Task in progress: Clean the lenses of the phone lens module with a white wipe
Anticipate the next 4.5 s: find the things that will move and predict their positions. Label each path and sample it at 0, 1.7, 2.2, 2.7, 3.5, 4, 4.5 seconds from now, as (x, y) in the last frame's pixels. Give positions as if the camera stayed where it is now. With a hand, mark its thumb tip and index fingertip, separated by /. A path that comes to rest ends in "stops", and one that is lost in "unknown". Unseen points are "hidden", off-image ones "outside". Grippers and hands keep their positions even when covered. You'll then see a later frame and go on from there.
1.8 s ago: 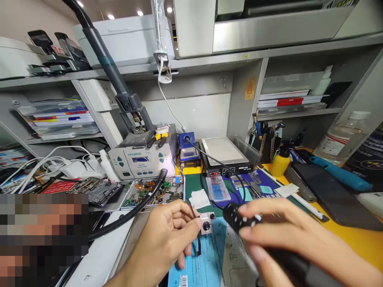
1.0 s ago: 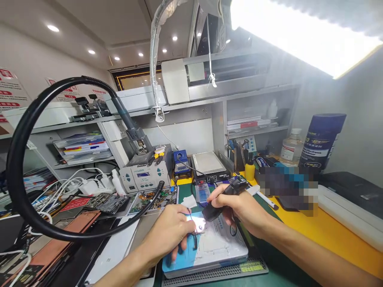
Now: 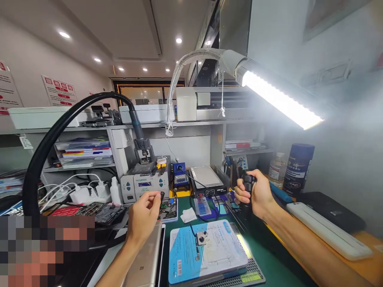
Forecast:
black flashlight: (247, 191) (182, 186) stops
white wipe: (189, 215) (191, 213) (186, 256) outside outside outside outside
left hand: (161, 193)/(160, 193) (195, 211)/(195, 207) (179, 249)/(174, 260) outside outside unknown
right hand: (230, 176)/(224, 177) (203, 191)/(202, 189) outside/(201, 274) outside outside outside outside

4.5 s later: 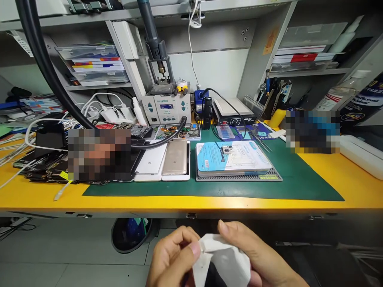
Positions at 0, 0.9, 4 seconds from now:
white wipe: (220, 261) (215, 270) (217, 280)
left hand: (201, 237)/(199, 259) (190, 258)/(188, 272) (189, 257)/(186, 279)
right hand: (215, 221)/(228, 259) (225, 245)/(232, 258) (231, 256)/(233, 268)

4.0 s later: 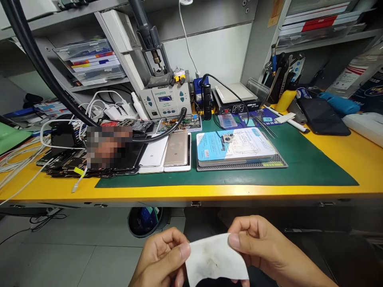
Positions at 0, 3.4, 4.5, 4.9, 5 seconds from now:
white wipe: (215, 260) (225, 258) (213, 243) (213, 248) (213, 248)
left hand: (189, 240)/(187, 258) (209, 236)/(210, 255) unknown
right hand: (229, 238)/(232, 250) (228, 247)/(227, 259) (223, 253)/(220, 256) (219, 242)/(219, 252) (218, 242)/(219, 253)

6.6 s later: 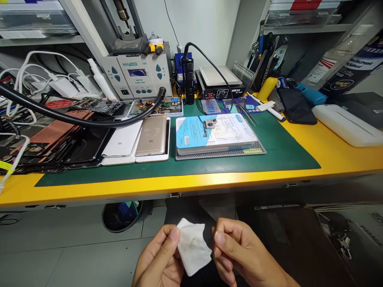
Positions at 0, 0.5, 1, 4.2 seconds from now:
white wipe: hidden (196, 248) (202, 255) (201, 246)
right hand: (213, 233)/(219, 255) (200, 243)/(200, 254) (215, 247)/(197, 264) (225, 227)/(206, 255)

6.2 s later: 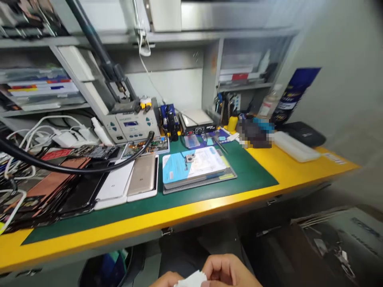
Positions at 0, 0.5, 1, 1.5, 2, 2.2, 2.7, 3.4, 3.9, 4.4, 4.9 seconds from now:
white wipe: (193, 281) (182, 221) (173, 175) (167, 139) (170, 142) (175, 146) (172, 150) (189, 147) (184, 148) (178, 152) (178, 152)
right hand: outside/(206, 286) (250, 200)/(253, 218) (238, 116)/(240, 113) (233, 122)/(235, 119) (232, 104)/(232, 106) (192, 119)/(192, 122) (176, 146)/(170, 146) (181, 134)/(183, 138) (179, 136)/(180, 140) (180, 136)/(179, 140) (177, 152)/(179, 151)

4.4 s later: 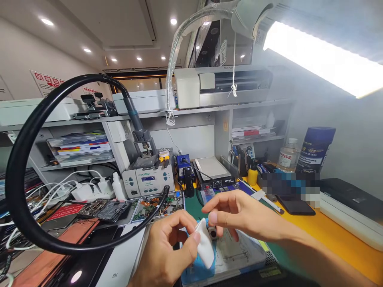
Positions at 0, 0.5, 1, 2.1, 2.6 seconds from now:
white wipe: (204, 243) (203, 239) (205, 236) (199, 226) (202, 220)
left hand: (201, 233)/(196, 244) (200, 240)/(195, 246) (199, 223)/(193, 204) (201, 225)/(199, 218) (201, 223)/(201, 217)
right hand: (207, 221)/(203, 220) (203, 245)/(204, 237) (205, 225)/(214, 237) (203, 229)/(196, 224) (202, 222)/(198, 218)

